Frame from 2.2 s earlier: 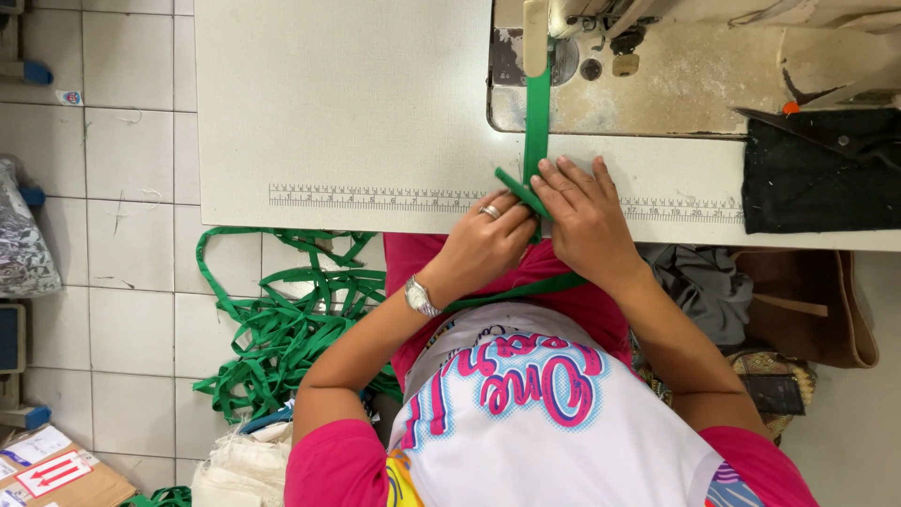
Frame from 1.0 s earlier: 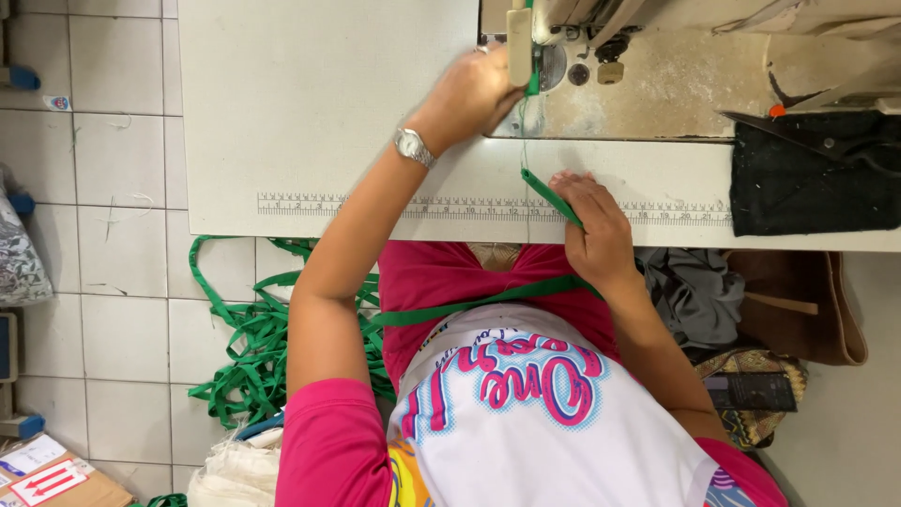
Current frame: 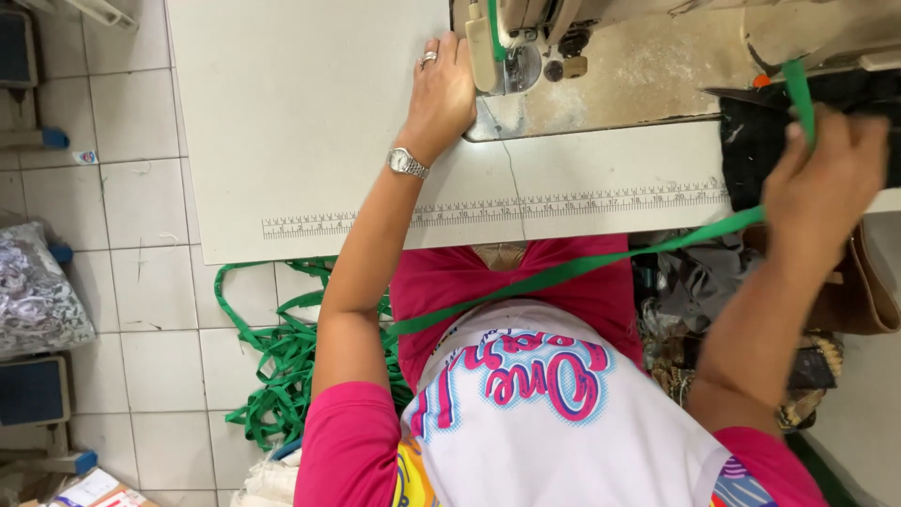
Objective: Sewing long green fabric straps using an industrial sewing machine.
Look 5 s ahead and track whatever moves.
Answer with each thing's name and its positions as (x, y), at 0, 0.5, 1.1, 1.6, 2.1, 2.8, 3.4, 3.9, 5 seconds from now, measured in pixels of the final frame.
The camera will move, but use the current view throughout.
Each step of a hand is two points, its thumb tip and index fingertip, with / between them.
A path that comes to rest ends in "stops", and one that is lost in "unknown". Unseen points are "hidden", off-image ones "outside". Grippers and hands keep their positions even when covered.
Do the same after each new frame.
green fabric strap: (584, 265) (593, 272) (574, 281) (612, 274) (689, 278) (647, 286) (656, 284) (633, 281) (527, 237)
black scissors: (795, 107) (792, 129) (610, 125) (860, 187) hidden hidden hidden hidden hidden
dark smartphone: (805, 369) (805, 369) (805, 369) hidden hidden (742, 382) (761, 384) outside (772, 378)
left hand: (453, 81)/(466, 60) (464, 73)/(473, 69) (482, 68)/(475, 63) (453, 56)/(454, 66) (651, 297)/(629, 309) (652, 294)/(642, 299) (662, 298)/(653, 301) (642, 300)/(626, 286) (539, 229)/(514, 239)
right hand: (790, 129)/(780, 109) (694, 102)/(679, 97) (553, 93)/(544, 89) (768, 125)/(758, 113) (731, 307)/(719, 246) (714, 395)/(754, 400) (730, 400)/(784, 407) (712, 306)/(685, 278) (753, 377)/(806, 396)

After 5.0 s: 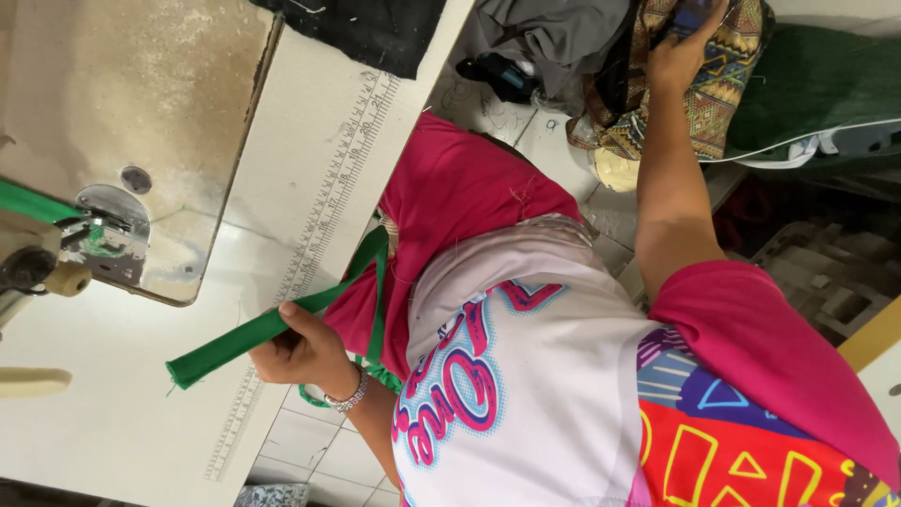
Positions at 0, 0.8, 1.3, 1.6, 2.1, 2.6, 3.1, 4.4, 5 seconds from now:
green fabric strap: (289, 315) (290, 313) (281, 314) (275, 319) (298, 322) (274, 312) (262, 334) (218, 309) (218, 309)
left hand: (281, 307)/(288, 323) (285, 303)/(291, 322) (271, 325)/(299, 335) (264, 339)/(274, 321) (211, 274)/(136, 301) (161, 265)/(111, 260) (191, 287)/(169, 272) outside outside
right hand: (675, 36)/outside (686, 44)/(732, 13) (596, 54)/(578, 70) (339, 254)/(327, 218) (273, 351)/(255, 351) (239, 317)/(222, 336) (254, 361)/(261, 360) outside (334, 391)/(327, 379)

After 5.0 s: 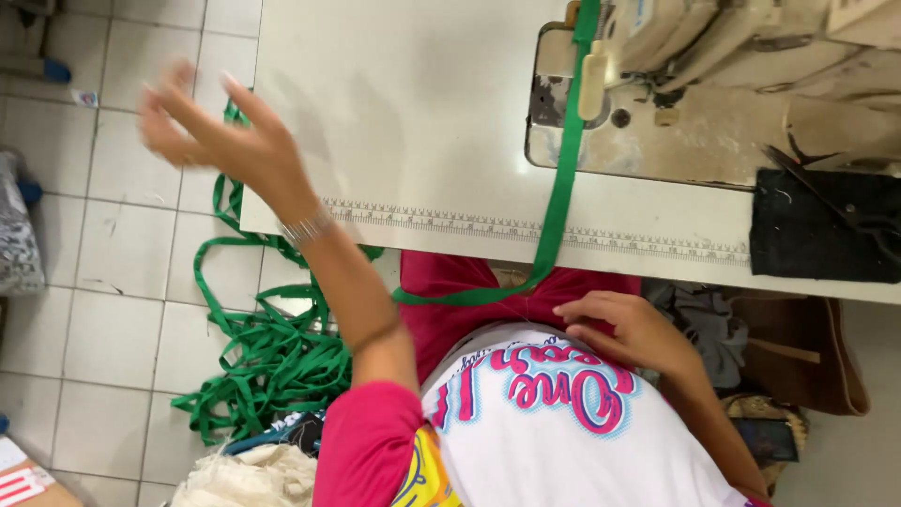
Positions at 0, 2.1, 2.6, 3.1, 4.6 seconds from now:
green fabric strap: (558, 211) (556, 288) (558, 273) (565, 253) (583, 250)
right hand: (574, 325)/(560, 313) (525, 355)/(514, 347) (530, 334)/(514, 327) (538, 315)/(528, 308) (553, 302)/(540, 297)

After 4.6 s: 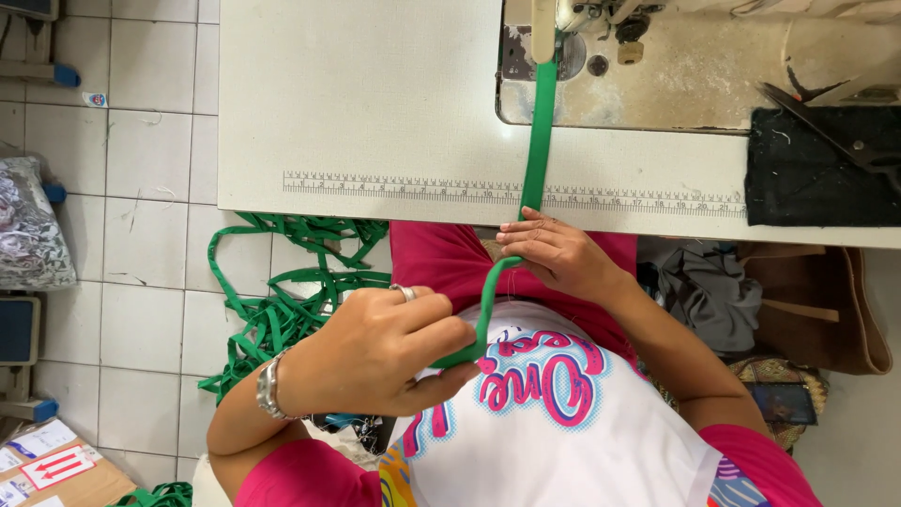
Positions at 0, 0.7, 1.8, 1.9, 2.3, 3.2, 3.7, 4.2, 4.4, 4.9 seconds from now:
green fabric strap: (532, 197) (539, 188) (542, 170) (545, 171) (542, 155) (542, 128) (548, 108) (553, 81) (556, 69) (560, 36)
green fabric strap: hidden hidden (368, 269) (373, 270) (403, 276) (371, 269) (478, 238) (489, 218) (492, 201) (495, 181)
left hand: (480, 361)/(452, 347) (506, 296)/(494, 281) (466, 287)/(472, 282) (475, 282)/(487, 276) (500, 269)/(514, 257) (524, 213)/(526, 215) (543, 168)/(539, 165) (551, 118)/(545, 108) (554, 96)/(544, 83) (556, 67)/(550, 55)
right hand: (515, 256)/(502, 251) (513, 253)/(508, 244) (533, 226)/(514, 214) (536, 226)/(514, 209) (527, 229)/(513, 199) (536, 216)/(520, 182) (560, 195)/(546, 169) (580, 189)/(568, 171) stops

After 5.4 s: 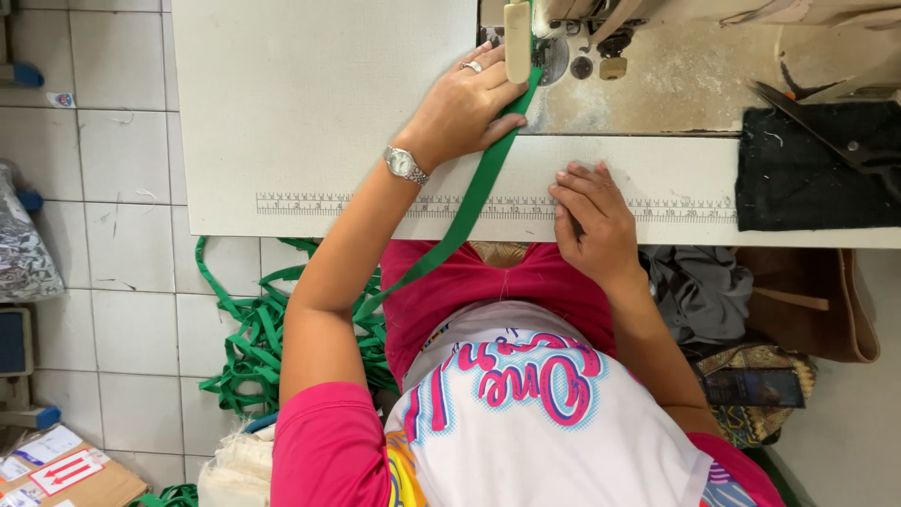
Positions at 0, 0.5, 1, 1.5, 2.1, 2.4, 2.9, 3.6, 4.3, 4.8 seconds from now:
green fabric strap: (472, 204) (498, 206) (490, 209) (522, 174) (533, 266) (526, 236) (520, 201) (516, 188) (514, 179) (516, 192)
left hand: (526, 118)/(523, 89) (542, 100)/(532, 68) (546, 69)/(525, 24) (523, 205)/(505, 206) outside/(496, 482) (537, 398)/(507, 401) (524, 319)/(521, 332) (504, 296)/(510, 309) (500, 280)/(503, 297) (505, 268)/(507, 289)
right hand: (561, 203)/(551, 189) (562, 200)/(551, 189) (562, 202)/(552, 190) (558, 205)/(555, 180) (529, 325)/(503, 305) (515, 285)/(499, 268) (508, 254)/(490, 233) (513, 240)/(486, 222) (515, 244)/(497, 203) (519, 243)/(511, 173)

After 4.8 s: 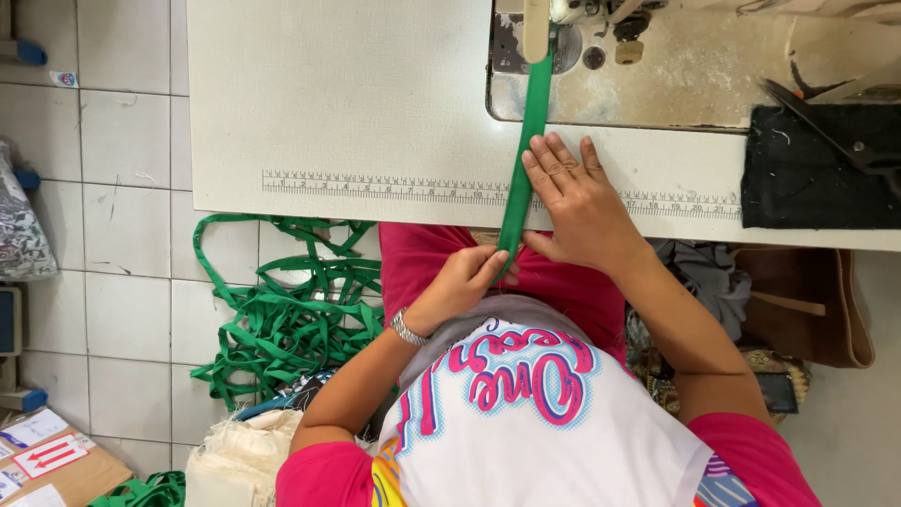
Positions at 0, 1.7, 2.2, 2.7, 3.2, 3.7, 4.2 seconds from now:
green fabric strap: (524, 176) (497, 263) (493, 260) (511, 242) (517, 205) (515, 162) (525, 131)
right hand: (525, 229)/(520, 155) (510, 238)/(498, 226) (510, 222)/(499, 205) (515, 198)/(504, 180) (522, 202)/(501, 176) (520, 212)/(497, 179) (516, 219)/(510, 174)

